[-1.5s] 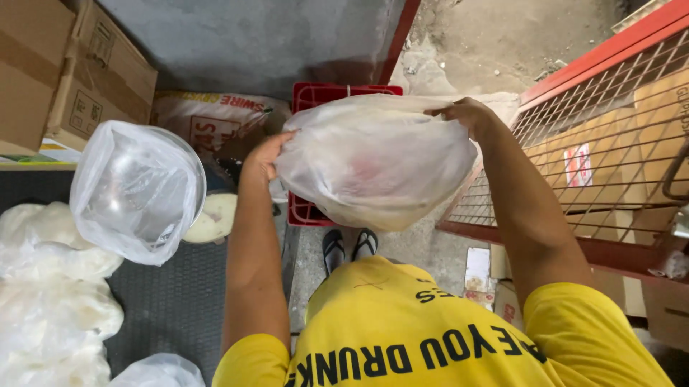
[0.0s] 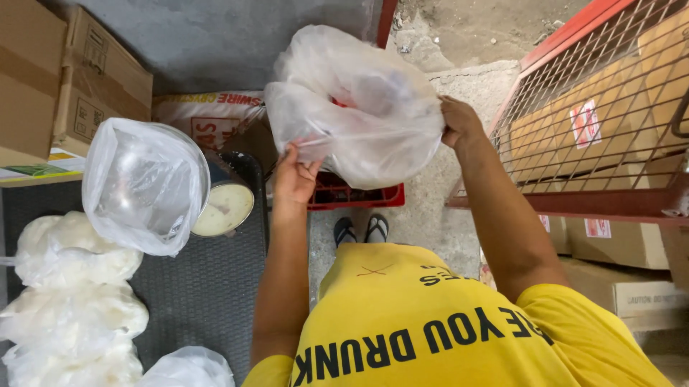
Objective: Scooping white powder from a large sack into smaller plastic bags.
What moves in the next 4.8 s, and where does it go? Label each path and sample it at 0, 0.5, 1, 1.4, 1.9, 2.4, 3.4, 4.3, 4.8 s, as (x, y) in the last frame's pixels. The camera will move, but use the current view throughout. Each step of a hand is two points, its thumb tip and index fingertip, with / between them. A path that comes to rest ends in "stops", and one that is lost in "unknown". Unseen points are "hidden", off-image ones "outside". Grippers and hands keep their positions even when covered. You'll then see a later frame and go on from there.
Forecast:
large sack with translucent plastic liner: (357, 108) (357, 127) (355, 126) (357, 119) (373, 139) (353, 136) (368, 112) (366, 119) (362, 122)
red plastic scoop: (340, 102) (340, 102) (340, 102) (340, 102) (340, 102) (340, 102) (340, 102) (340, 102) (301, 145)
left hand: (292, 149)/(300, 144) (296, 182)/(308, 171) (327, 194)/(325, 195) (318, 184)/(323, 172) (342, 195)/(343, 185) (317, 193)/(321, 190) (291, 150)/(284, 140) (303, 156)/(291, 145) (309, 153)/(296, 142)
right hand: (439, 104)/(428, 98) (443, 111)/(438, 113) (419, 157)/(410, 175) (429, 162)/(412, 152) (453, 175)/(449, 168) (431, 154)/(424, 146) (440, 65)/(448, 49) (371, 142)/(363, 140) (350, 160)/(352, 153)

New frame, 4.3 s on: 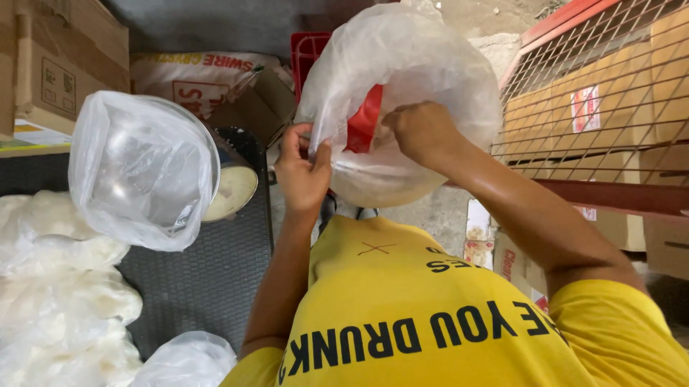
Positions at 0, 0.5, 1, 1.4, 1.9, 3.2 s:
large sack with translucent plastic liner: (396, 105) (405, 111) (388, 121) (395, 125) (384, 134) (395, 112)
red plastic scoop: (364, 120) (354, 141) (385, 132) (376, 130) (377, 139) (423, 209)
left hand: (324, 143)/(312, 131) (332, 141)/(318, 128) (312, 158)/(298, 145) (330, 165)/(316, 149) (344, 170)/(331, 155) (327, 193)/(311, 184)
right hand: (394, 129)/(386, 126) (366, 146)/(369, 139) (418, 139)/(416, 137) (403, 140)/(399, 139) (390, 143)/(383, 135) (462, 212)/(469, 210)

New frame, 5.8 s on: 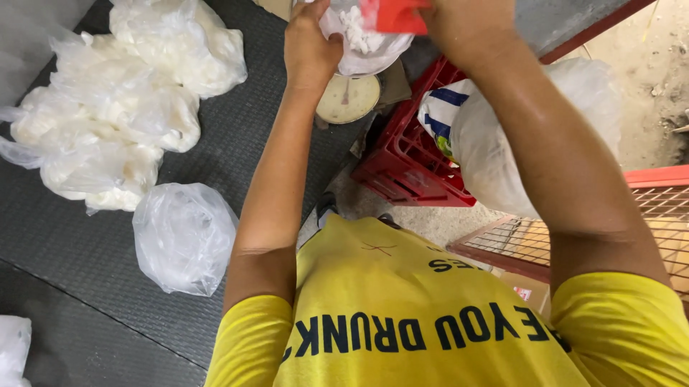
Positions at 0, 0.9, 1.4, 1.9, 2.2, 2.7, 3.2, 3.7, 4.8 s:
large sack with translucent plastic liner: (522, 134) (522, 134) (522, 134) (527, 166) (536, 182) (537, 183) (541, 177) (545, 157) (528, 155)
red plastic scoop: (396, 15) (644, 194) (685, 237) (596, 173) (581, 173) (580, 191) (632, 213) (633, 215) (483, 29)
left hand: (336, 34)/(329, 0) (538, 173)/(546, 142) (582, 205)/(601, 184) (583, 198)/(581, 175) (592, 202)/(584, 181) (589, 203)/(584, 176) (585, 203)/(582, 175) (581, 205)/(579, 175) (399, 91)/(381, 54)
right hand: (425, 9)/(425, 4) (656, 221)/(665, 221) (686, 266)/outside (600, 189)/(600, 185) (584, 188)/(590, 184) (587, 218)/(588, 215) (648, 238)/(657, 230) (652, 246)/(664, 241) (517, 39)/(506, 26)

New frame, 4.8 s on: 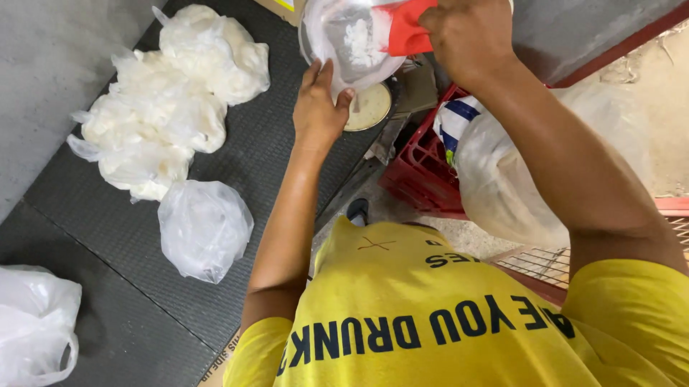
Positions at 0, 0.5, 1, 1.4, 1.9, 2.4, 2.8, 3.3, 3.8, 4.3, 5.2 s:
large sack with translucent plastic liner: (533, 167) (533, 167) (533, 167) (533, 167) (533, 167) (533, 167) (533, 167) (560, 157) (565, 168) (559, 172) (550, 150)
red plastic scoop: (407, 28) (373, 18) (378, 9) (365, 2) (395, 25) (605, 120) outside (626, 233) (580, 178) (590, 180) (554, 155)
left hand: (349, 92)/(328, 60) (333, 70)/(317, 44) (334, 75)/(320, 46) (335, 77)/(324, 49) (330, 73)/(310, 42) (431, 112)/(427, 78) (550, 181)/(567, 158) (545, 176)/(551, 145) (521, 182)/(540, 152) (539, 172)/(557, 150) (537, 176)/(550, 136)
right hand: (442, 34)/(429, 24) (406, 21)/(405, 17) (408, 8)/(402, 8) (410, 6)/outside (431, 38)/(437, 28) (636, 151)/(641, 150) outside (639, 259)/(661, 234) (590, 200)/(596, 181) (597, 198)/(601, 184) (579, 165)/(567, 154)

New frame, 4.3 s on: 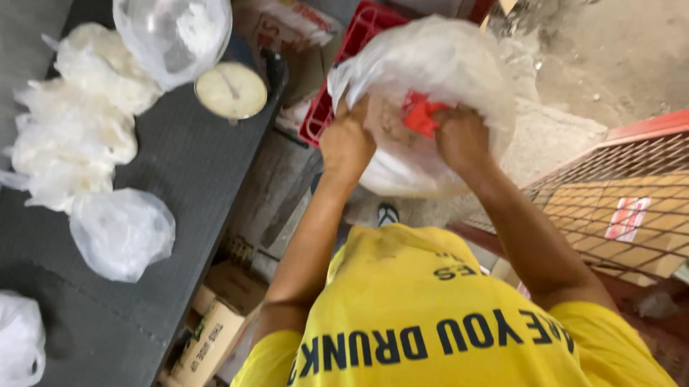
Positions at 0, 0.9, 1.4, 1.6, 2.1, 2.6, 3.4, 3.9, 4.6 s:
large sack with translucent plastic liner: (422, 108) (396, 90) (400, 99) (401, 97) (401, 99) (398, 94) (331, 131) stops
red plastic scoop: (423, 114) (391, 98) (382, 109) (381, 106) (392, 110) (432, 131) (196, 34) (127, 51) (59, 29)
left hand: (363, 127)/(368, 100) (346, 136)/(338, 95) (356, 144)/(345, 103) (358, 145)/(346, 103) (357, 147)/(348, 107) (354, 156)/(343, 105) (174, 129)/(161, 105) (162, 125)/(105, 90) (161, 118)/(102, 90)
right hand: (436, 128)/(433, 115) (416, 100)/(402, 93) (399, 121)/(392, 105) (400, 120)/(389, 108) (414, 124)/(414, 112) (467, 157)/(473, 145) (244, 50)/(243, 31) (154, 47)/(147, 31) (84, 27)/(87, 27)

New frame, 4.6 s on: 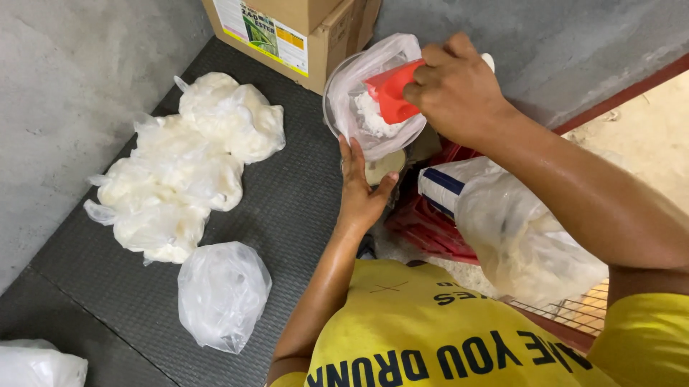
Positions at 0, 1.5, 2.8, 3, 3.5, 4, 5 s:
large sack with translucent plastic liner: (522, 228) (522, 228) (582, 205) (593, 206) (594, 210) (585, 215) (538, 208)
red plastic scoop: (396, 91) (641, 245) (573, 213) (572, 214) (567, 215) (588, 223) (600, 144)
left hand: (395, 174)/(352, 137) (539, 254)/(500, 193) (565, 258)/(562, 215) (576, 252)/(584, 208) (580, 249)/(588, 207) (580, 253)/(590, 210) (465, 194)/(450, 155)
right hand: (422, 97)/(422, 97) outside (587, 235)/(585, 213) (589, 234)/(588, 214) (577, 227)/(579, 210) (609, 242)/(607, 228) (665, 173)/(675, 160)

